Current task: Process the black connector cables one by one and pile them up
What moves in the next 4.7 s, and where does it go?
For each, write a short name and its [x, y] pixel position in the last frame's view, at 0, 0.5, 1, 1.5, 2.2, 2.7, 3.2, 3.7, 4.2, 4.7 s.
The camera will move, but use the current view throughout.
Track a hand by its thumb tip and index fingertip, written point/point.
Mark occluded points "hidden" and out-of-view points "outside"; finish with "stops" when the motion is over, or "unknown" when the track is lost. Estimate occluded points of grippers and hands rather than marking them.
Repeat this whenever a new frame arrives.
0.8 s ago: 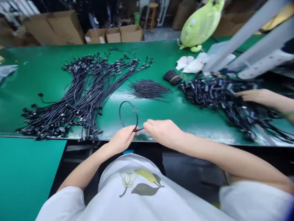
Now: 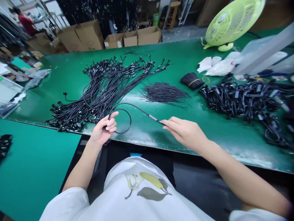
black connector cable: [122, 115] [130, 121] [137, 130] [136, 137] [144, 140] [144, 153] [149, 148] [135, 125] [150, 120] [148, 135]
left hand: [111, 120]/[116, 113] [128, 123]/[132, 124] [133, 128]/[133, 136] [145, 143]/[143, 149] [143, 145]/[140, 155] [143, 155]/[139, 158] [148, 147]/[143, 156] [137, 131]/[136, 137] [149, 126]/[152, 126] [149, 136]/[152, 140]
right hand: [165, 128]/[161, 124] [149, 146]/[153, 149] [142, 122]/[140, 122] [141, 127]/[135, 129] [148, 139]/[142, 134] [143, 158]/[147, 154] [148, 149]/[149, 147] [170, 89]/[170, 91] [157, 122]/[155, 123] [153, 137]/[148, 138]

